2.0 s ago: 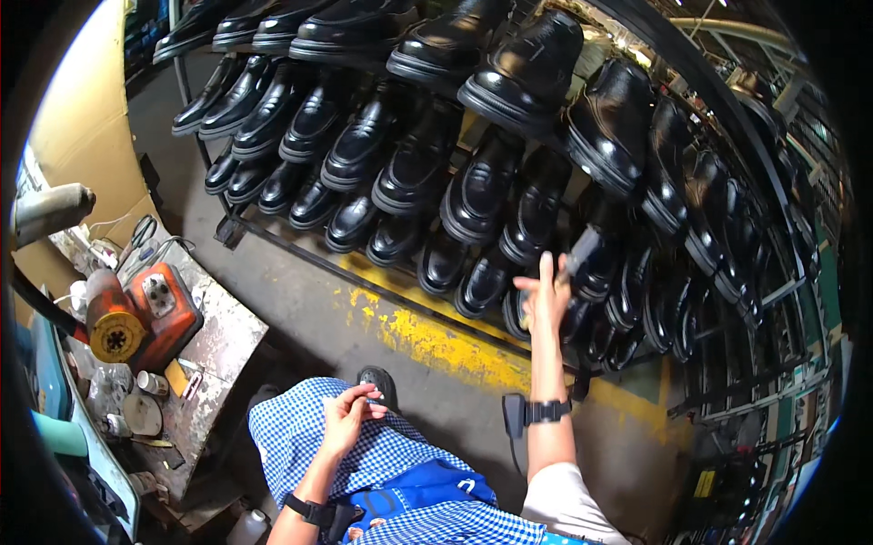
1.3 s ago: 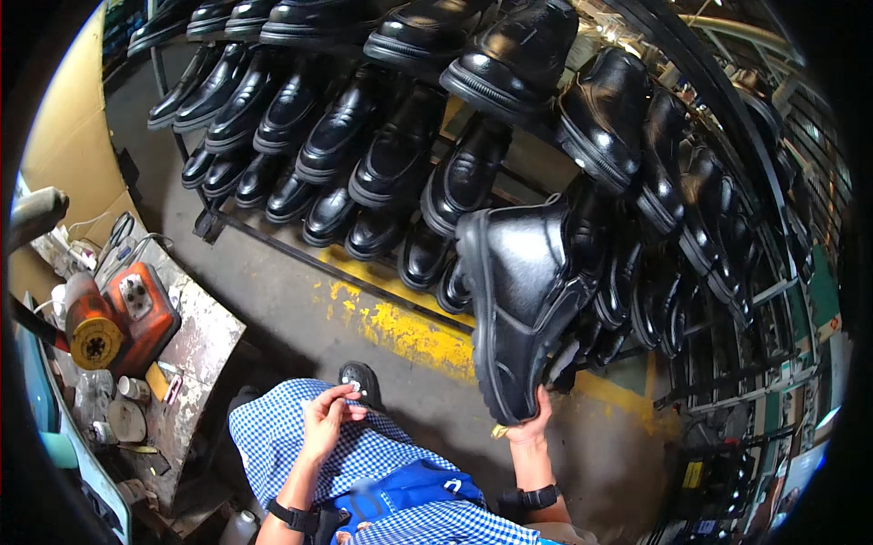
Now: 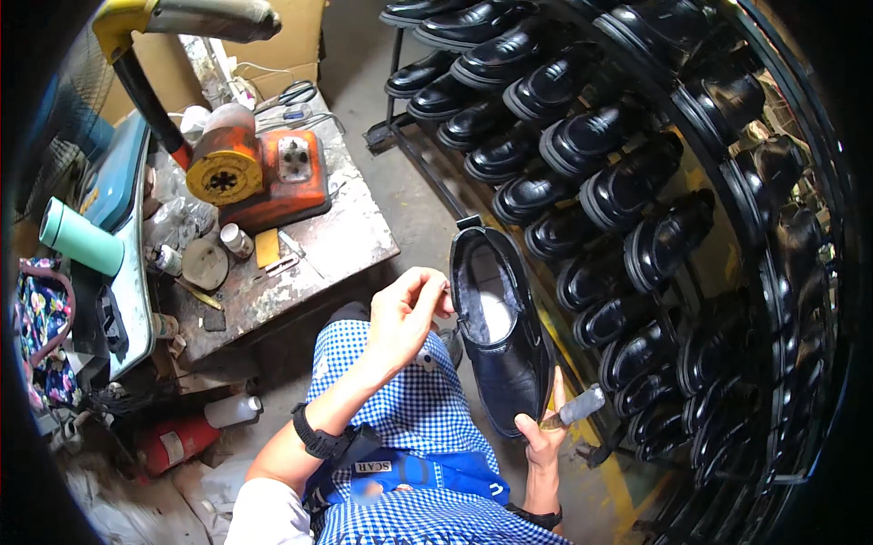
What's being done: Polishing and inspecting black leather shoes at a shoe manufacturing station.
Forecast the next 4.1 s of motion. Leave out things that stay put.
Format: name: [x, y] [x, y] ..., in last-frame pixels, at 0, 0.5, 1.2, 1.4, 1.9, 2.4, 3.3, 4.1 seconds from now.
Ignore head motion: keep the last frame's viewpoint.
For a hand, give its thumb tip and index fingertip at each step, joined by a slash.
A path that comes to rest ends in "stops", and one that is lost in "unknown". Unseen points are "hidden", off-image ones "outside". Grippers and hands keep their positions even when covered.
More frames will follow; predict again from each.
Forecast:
cloth-tipped polishing brush: [573, 410] [644, 441] [617, 299] [502, 271] [205, 260] [207, 262] [681, 290] [669, 275]
black leather shoe: [502, 331] [675, 362] [693, 302] stops
left hand: [440, 281]/[447, 290] [438, 342]/[439, 351] [441, 359]/[441, 357] [439, 351]/[440, 348] [378, 369]/[373, 368] [381, 372]/[376, 366] [369, 355]/[369, 359] [365, 350]/[363, 355]
right hand: [522, 418]/[554, 369] [639, 416]/[634, 410] [597, 329]/[618, 314] [512, 309]/[518, 277] [234, 259]/[222, 253] [230, 264]/[221, 256] [677, 324]/[680, 312] [685, 302]/[686, 290]

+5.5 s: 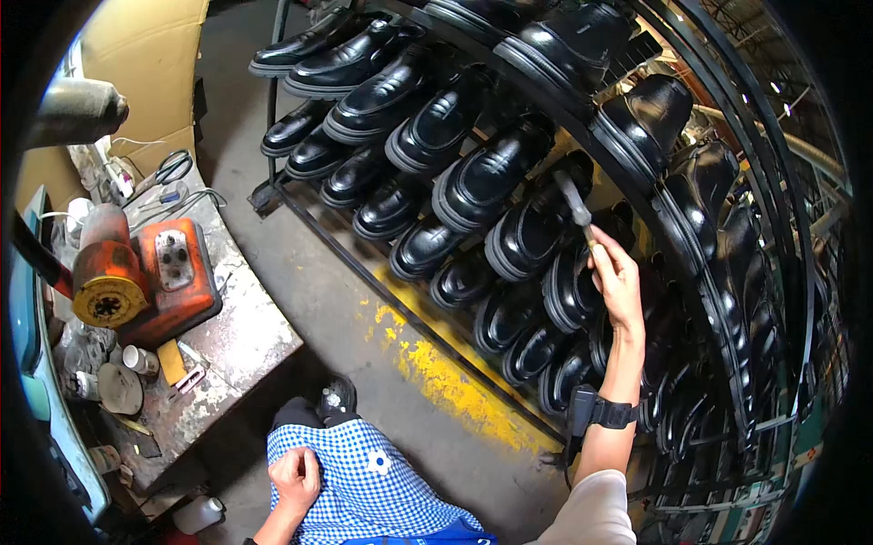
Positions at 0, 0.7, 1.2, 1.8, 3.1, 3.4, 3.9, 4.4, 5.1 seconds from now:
cloth-tipped polishing brush: [580, 213] [488, 179] [512, 157] [457, 112] [383, 135] [406, 115] [383, 231] [374, 380] [404, 336]
black leather shoe: [382, 95] [382, 95] [382, 95] [382, 95] [382, 95] [375, 95] [339, 166] [297, 332] [327, 392]
left hand: [309, 452]/[308, 459] [307, 453]/[308, 458] [308, 454]/[309, 459] [310, 453]/[311, 458] [304, 452]/[306, 458] [306, 454]/[308, 456] [300, 452]/[302, 457] [303, 410]/[257, 370] [335, 457]/[278, 416]
right hand: [593, 248]/[590, 231] [522, 201]/[520, 183] [531, 162]/[536, 163] [468, 150]/[476, 128] [365, 163]/[372, 163] [378, 103]/[368, 134] [349, 239]/[342, 243] [358, 426]/[348, 426] [374, 399]/[376, 385]

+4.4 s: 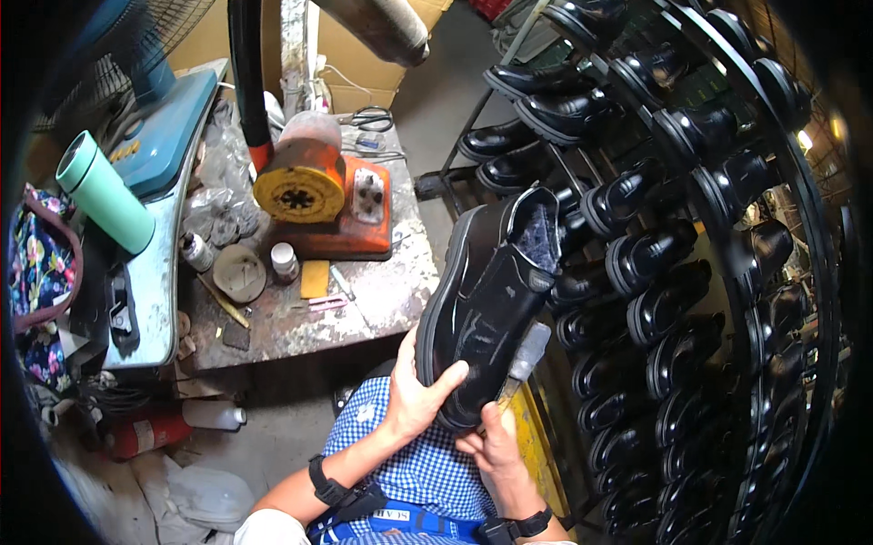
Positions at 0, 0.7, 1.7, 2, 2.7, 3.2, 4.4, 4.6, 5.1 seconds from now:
cloth-tipped polishing brush: [521, 368] [563, 343] [609, 353] [654, 355] [570, 250] [623, 120] [606, 80] stops
black leather shoe: [488, 307] [484, 363] [502, 358] [502, 338] [512, 277] [578, 164] [591, 152] stops
black leather shoe: [566, 114] [566, 114] [566, 114] [566, 114] [566, 114] [566, 114] [558, 116] [558, 114] [537, 129]
left hand: [462, 368]/[426, 322] [455, 419]/[424, 367] [459, 423]/[434, 368] [437, 417]/[418, 362] [429, 362]/[418, 314] [420, 380]/[422, 374] [417, 359]/[421, 356] [416, 360]/[420, 357] [418, 369]/[422, 364]
right hand: [493, 398]/[474, 398] [517, 382]/[522, 372] [569, 361]/[559, 367] [605, 360]/[594, 354] [538, 272]/[557, 262] [604, 147]/[616, 147] [592, 101]/[607, 98] [591, 101]/[601, 101] [574, 105]/[585, 108]

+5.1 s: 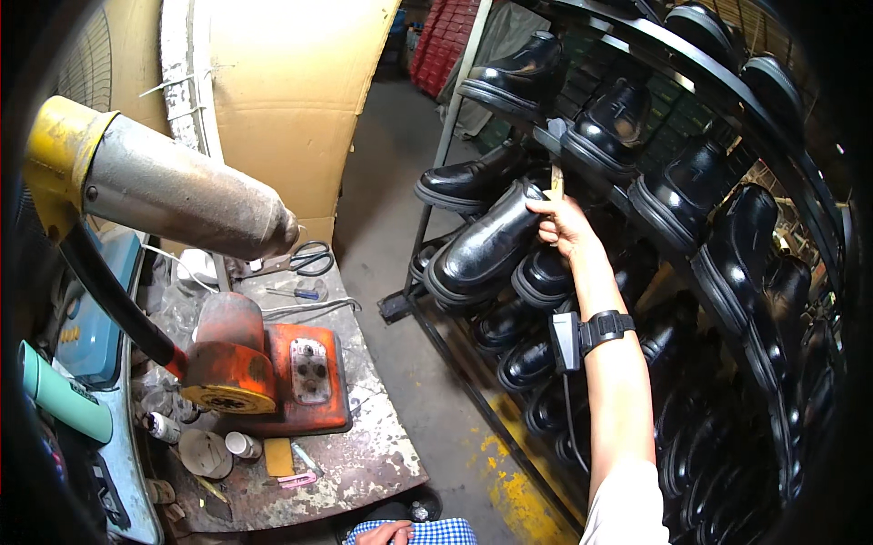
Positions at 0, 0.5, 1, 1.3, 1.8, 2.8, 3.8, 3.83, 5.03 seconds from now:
cloth-tipped polishing brush: [557, 161] [554, 161] [555, 170] [559, 193] [555, 303] [547, 451] [452, 517] [471, 501] [578, 493]
black leather shoe: [488, 245] [482, 240] [484, 246] [488, 238] [453, 328] [441, 507] [420, 503] [421, 502] outside
left hand: [404, 531]/[408, 525] [388, 497]/[391, 487] [455, 276]/[433, 280] [445, 251]/[437, 259] [382, 402]/[397, 387] outside/[377, 542] outside/[366, 540] outside/[368, 540] outside
right hand: [528, 201]/[542, 198] [529, 197]/[532, 192] [541, 197]/[537, 195] [543, 207]/[545, 198] [493, 346]/[541, 314] [476, 500]/[504, 472] [485, 540]/[495, 538] [491, 534]/[500, 533] [581, 519]/[569, 517]

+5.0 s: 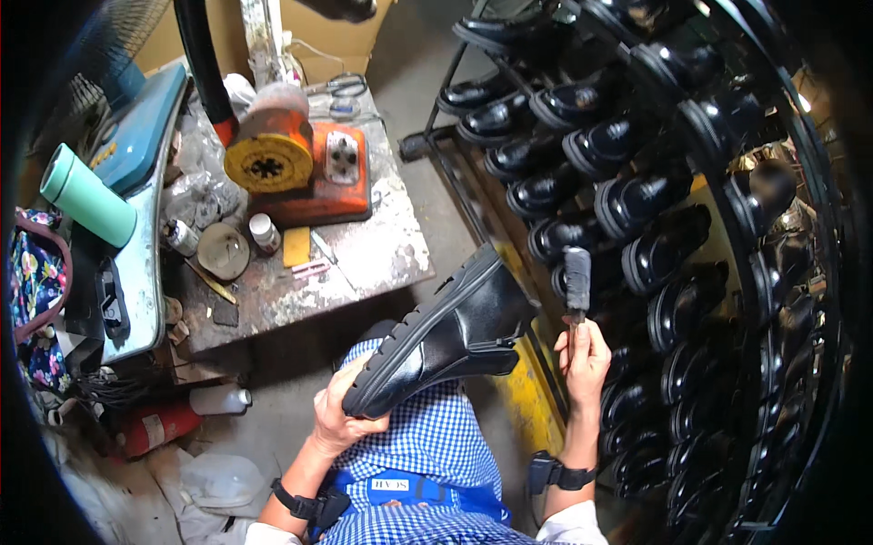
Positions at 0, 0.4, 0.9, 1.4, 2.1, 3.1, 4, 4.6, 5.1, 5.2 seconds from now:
cloth-tipped polishing brush: [577, 297] [499, 346] [503, 354] [485, 364] [577, 342] [473, 309] [495, 197] [485, 70] [540, 180] [529, 241]
black leather shoe: [443, 337] [425, 365] [422, 367] [422, 365] [397, 327] [419, 275] [425, 208] [411, 103] [405, 187] [405, 220]
left hand: [393, 407]/[362, 367] [387, 434]/[362, 380] [384, 425]/[369, 376] [370, 415]/[360, 378] [326, 365]/[323, 343] [330, 337]/[362, 332] [359, 291]/[399, 289] [352, 180]/[395, 175] [340, 251]/[366, 254] [346, 280]/[352, 277]
right hand: [578, 326]/[566, 325] [524, 372]/[524, 371] [511, 382]/[511, 382] [510, 383]/[510, 385] [559, 365]/[554, 370] [484, 312]/[504, 267] [456, 221]/[463, 209] [446, 88]/[449, 103] [478, 194]/[493, 175] [478, 255]/[501, 219]

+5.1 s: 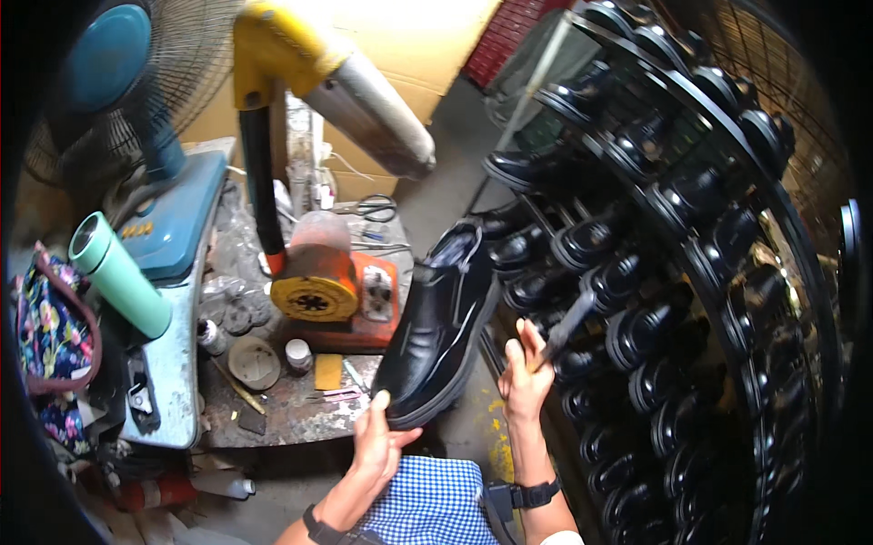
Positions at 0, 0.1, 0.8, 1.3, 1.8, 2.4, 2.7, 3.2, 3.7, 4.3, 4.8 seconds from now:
cloth-tipped polishing brush: [562, 331] [549, 382] [555, 401] [620, 293] [609, 223] [600, 162] [585, 159] [574, 199] [570, 191] [538, 228] [499, 390]
black leather shoe: [436, 327] [436, 357] [499, 388] [530, 310] [546, 211] [546, 195] stops
left hand: [383, 390]/[403, 390] [387, 415]/[388, 409] [452, 476]/[425, 449] [468, 459]/[436, 410] [432, 465]/[437, 450] [427, 456]/[435, 442] [428, 457]/[437, 442] [430, 467]/[437, 453] [425, 460]/[434, 448] [430, 451]/[437, 441] outside
right hand: [508, 345]/[521, 325] [504, 395]/[525, 363] [492, 424]/[557, 388] [561, 307]/[576, 305] [577, 208]/[584, 220] [587, 183]/[598, 184] [579, 181]/[603, 175] [592, 215]/[588, 189] [590, 212]/[590, 196] [546, 253]/[549, 254] [473, 414]/[476, 420]

